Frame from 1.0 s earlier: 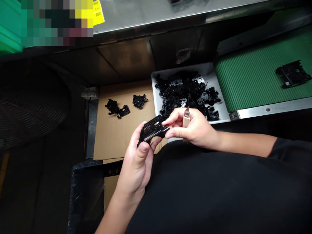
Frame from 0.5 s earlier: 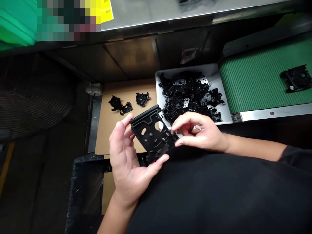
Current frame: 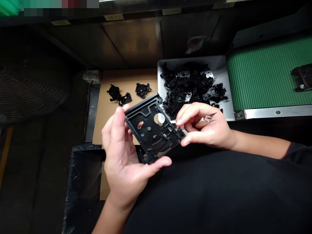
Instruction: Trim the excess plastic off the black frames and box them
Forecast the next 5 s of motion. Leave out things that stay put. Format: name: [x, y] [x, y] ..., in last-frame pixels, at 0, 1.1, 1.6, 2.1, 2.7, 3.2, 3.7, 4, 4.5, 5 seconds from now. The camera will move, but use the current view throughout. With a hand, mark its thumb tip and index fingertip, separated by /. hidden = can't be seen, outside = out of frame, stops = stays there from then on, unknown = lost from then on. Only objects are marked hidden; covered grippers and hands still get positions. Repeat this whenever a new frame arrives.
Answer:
black plastic frame: [153, 130] [108, 149] [92, 166] [109, 182] [122, 167] hidden hidden hidden hidden hidden
black frame with metal plate: [125, 99] [125, 99] [125, 99] [125, 99] [125, 99] [125, 99] [127, 103] [129, 107] [138, 122] [144, 140]
small metal trimming knife: [206, 120] [169, 132] [110, 173] [135, 145] [136, 140] [145, 141] [167, 129] [167, 116] [172, 126] [182, 93]
left hand: [173, 159]/[119, 110] [141, 171]/[58, 142] [97, 170]/[97, 157] [109, 176]/[109, 177] [120, 164]/[118, 164] [114, 119]/[113, 117] unknown
right hand: [180, 149]/[180, 129] [143, 168]/[141, 148] [101, 182]/[91, 180] [127, 150]/[139, 149] [129, 144]/[142, 145] [135, 146]/[140, 145] [157, 130]/[161, 136] [156, 122]/[155, 115] [147, 114]/[152, 114] [163, 107]/[155, 100]

